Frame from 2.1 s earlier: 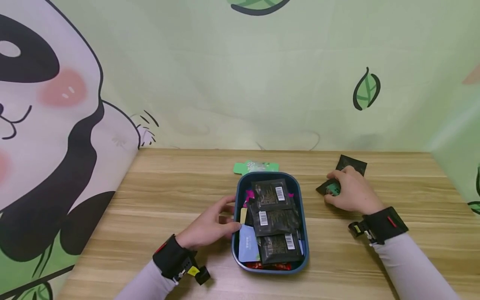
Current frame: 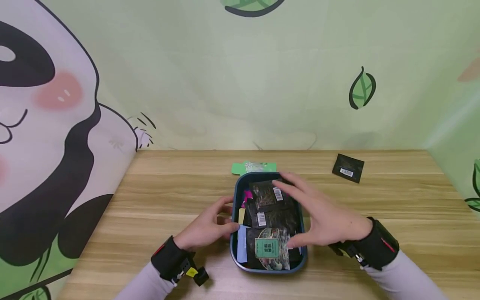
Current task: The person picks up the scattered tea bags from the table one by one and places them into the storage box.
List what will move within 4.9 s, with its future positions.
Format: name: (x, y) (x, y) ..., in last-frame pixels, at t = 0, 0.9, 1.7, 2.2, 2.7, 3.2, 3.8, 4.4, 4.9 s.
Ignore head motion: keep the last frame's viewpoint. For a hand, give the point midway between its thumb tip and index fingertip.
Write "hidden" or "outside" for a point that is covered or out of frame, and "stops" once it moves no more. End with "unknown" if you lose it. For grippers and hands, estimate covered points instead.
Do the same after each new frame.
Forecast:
black tea bag with barcode: (348, 168) (346, 167) (328, 179) (326, 180) (324, 184) (324, 187) (320, 184) (291, 210) (277, 221)
right hand: (275, 206) (327, 175) (316, 179) (316, 178) (315, 181) (314, 189) (314, 184) (288, 201) (266, 205)

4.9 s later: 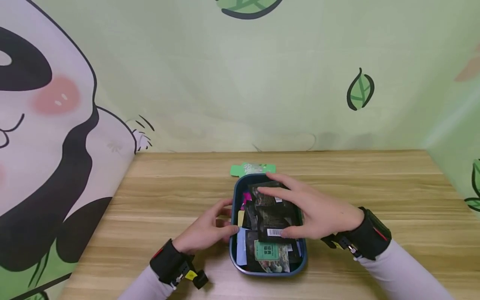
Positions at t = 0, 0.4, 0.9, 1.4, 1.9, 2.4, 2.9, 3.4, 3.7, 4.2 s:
light green pouch: (253, 169) (253, 169) (253, 169) (253, 169) (258, 169) (255, 170) (239, 164) (233, 161) (248, 172) (267, 201)
left hand: (236, 207) (235, 204) (232, 163) (242, 164) (248, 166) (246, 165) (232, 160) (228, 157) (241, 168) (256, 185)
right hand: (265, 207) (277, 203) (287, 200) (292, 197) (307, 189) (297, 197) (287, 206) (287, 208) stops

